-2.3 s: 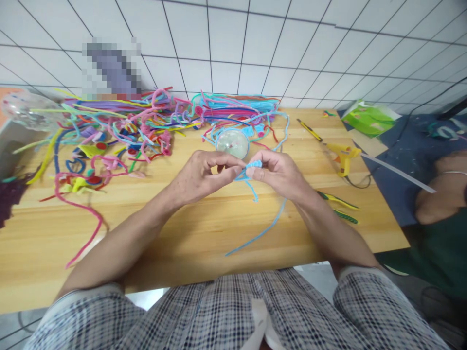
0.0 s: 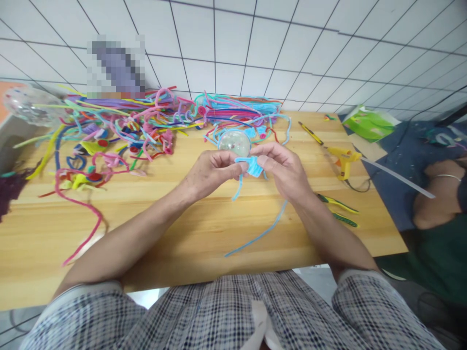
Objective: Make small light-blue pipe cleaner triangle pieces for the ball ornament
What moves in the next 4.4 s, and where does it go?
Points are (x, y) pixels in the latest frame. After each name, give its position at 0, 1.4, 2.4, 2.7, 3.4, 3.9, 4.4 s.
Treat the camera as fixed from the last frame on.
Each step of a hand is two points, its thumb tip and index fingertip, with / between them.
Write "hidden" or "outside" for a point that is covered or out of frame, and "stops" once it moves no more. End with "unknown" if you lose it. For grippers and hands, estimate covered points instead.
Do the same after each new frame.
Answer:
left hand: (255, 169)/(241, 173) (253, 174)/(244, 179) (255, 171)/(244, 176) (247, 175)/(244, 176) (246, 168)/(239, 174) (256, 170)/(243, 164) (251, 166)/(241, 165)
right hand: (253, 158)/(250, 155) (246, 162)/(250, 164) (244, 166)/(251, 168) (247, 166)/(252, 170) (246, 165)/(250, 168) (245, 160)/(250, 162) (243, 163)/(246, 164)

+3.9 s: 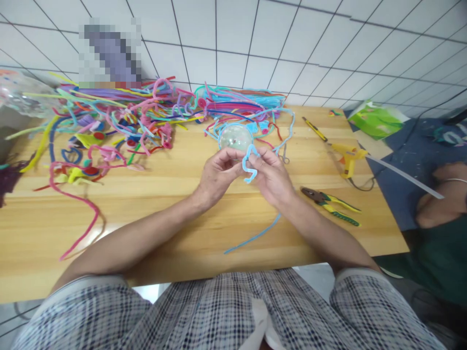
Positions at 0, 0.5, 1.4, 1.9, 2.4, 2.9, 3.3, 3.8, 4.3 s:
light-blue pipe cleaner triangle piece: (250, 160) (248, 159) (255, 150) (256, 158) (250, 154) (249, 157) (248, 154) (247, 153) (248, 157)
left hand: (259, 166)/(245, 160) (253, 162)/(242, 161) (242, 168)/(241, 175) (241, 162)/(240, 168) (248, 161)/(247, 158) (248, 160)/(247, 163) (252, 159)/(243, 162) (252, 159)/(248, 159) (253, 159)/(248, 160)
right hand: (247, 155)/(252, 157) (245, 158)/(248, 160) (246, 160)/(248, 163) (252, 161)/(251, 159) (252, 156)/(255, 158) (256, 163)/(257, 163) (254, 162)/(255, 163) stops

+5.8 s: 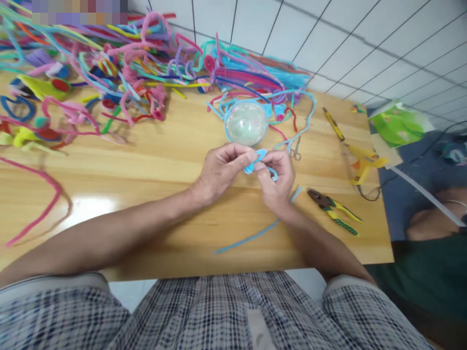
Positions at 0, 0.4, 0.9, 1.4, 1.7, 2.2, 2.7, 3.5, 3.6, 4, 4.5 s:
light-blue pipe cleaner triangle piece: (256, 162) (251, 164) (265, 159) (251, 172) (248, 178) (250, 183) (246, 179) (250, 182) (249, 181) (252, 183) (257, 196)
left hand: (263, 156)/(255, 161) (256, 157)/(248, 163) (277, 167)/(259, 160) (261, 170)/(245, 170) (256, 174)/(243, 176) (261, 185)/(244, 179) (256, 180)/(236, 180) (258, 185)/(242, 183) (256, 182)/(241, 181) (259, 190)/(247, 186) (260, 188)/(251, 185)
right hand: (256, 162)/(260, 165) (249, 167)/(253, 166) (262, 160)/(269, 167) (260, 171)/(259, 174) (259, 171)/(258, 174) (257, 172)/(257, 168) (264, 170)/(269, 160) (276, 165)/(271, 167) (274, 167)/(266, 163) (251, 181)/(253, 180) (250, 188)/(249, 187)

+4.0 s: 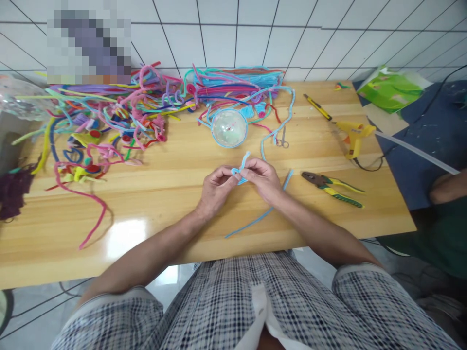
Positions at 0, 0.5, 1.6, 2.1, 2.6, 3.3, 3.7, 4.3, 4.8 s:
light-blue pipe cleaner triangle piece: (240, 174) (246, 183) (254, 190) (246, 181) (246, 181) (252, 185) (248, 193) (249, 191) (247, 186)
left hand: (245, 178)/(238, 178) (243, 176)/(240, 176) (245, 179)/(239, 179) (241, 168)/(230, 175) (237, 163)/(230, 170) (239, 171)/(228, 174) (239, 167)/(229, 174) (247, 181)/(236, 184) (241, 171)/(236, 176)
right hand: (236, 171)/(243, 172) (239, 178)/(240, 178) (245, 190)/(247, 189) (243, 183)/(245, 184) (243, 183)/(244, 183) (249, 183)/(252, 183) (241, 189)/(246, 189) (243, 188)/(242, 186) (241, 181)/(242, 179)

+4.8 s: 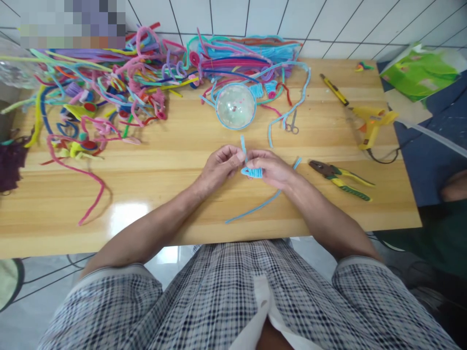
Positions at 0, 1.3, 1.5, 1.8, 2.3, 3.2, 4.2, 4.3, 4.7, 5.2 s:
light-blue pipe cleaner triangle piece: (252, 171) (246, 158) (246, 157) (246, 157) (244, 157) (249, 165) (240, 157) (241, 157) (240, 158) (243, 156)
left hand: (248, 154)/(240, 160) (249, 156)/(236, 162) (248, 155)/(236, 161) (250, 155)/(239, 160) (250, 153)/(237, 160) (253, 171)/(245, 164) (249, 162)/(239, 156) (248, 162)/(239, 156) (248, 160)/(241, 157) (248, 157)/(245, 147)
right hand: (246, 165)/(247, 164) (246, 146)/(249, 150) (244, 146)/(249, 150) (243, 147)/(249, 151) (244, 147)/(248, 150) (247, 151)/(250, 155) (241, 158)/(241, 157) (241, 159)/(242, 155) (240, 159)/(241, 157) (244, 154)/(244, 153)

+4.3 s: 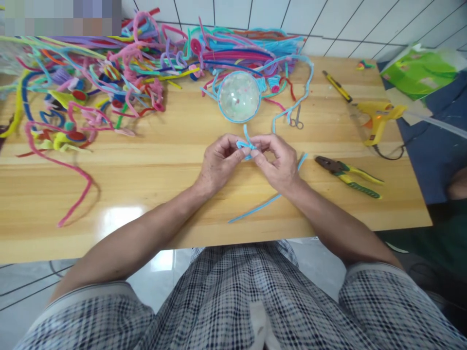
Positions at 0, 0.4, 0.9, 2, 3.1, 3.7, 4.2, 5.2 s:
light-blue pipe cleaner triangle piece: (246, 149) (245, 149) (248, 148) (249, 149) (252, 157) (250, 155) (259, 143) (249, 149)
left hand: (255, 152)/(243, 149) (255, 150)/(245, 150) (254, 148)/(249, 139) (257, 149)/(247, 154) (260, 150)/(246, 161) (260, 149)/(244, 160) (260, 151)/(250, 156) (251, 145)/(241, 149)
right hand: (246, 150)/(246, 147) (245, 150)/(245, 150) (250, 144)/(249, 145) (246, 145)/(247, 143) (247, 146)/(253, 151) (247, 147)/(252, 150) (262, 134)/(262, 142) (257, 138)/(255, 149)

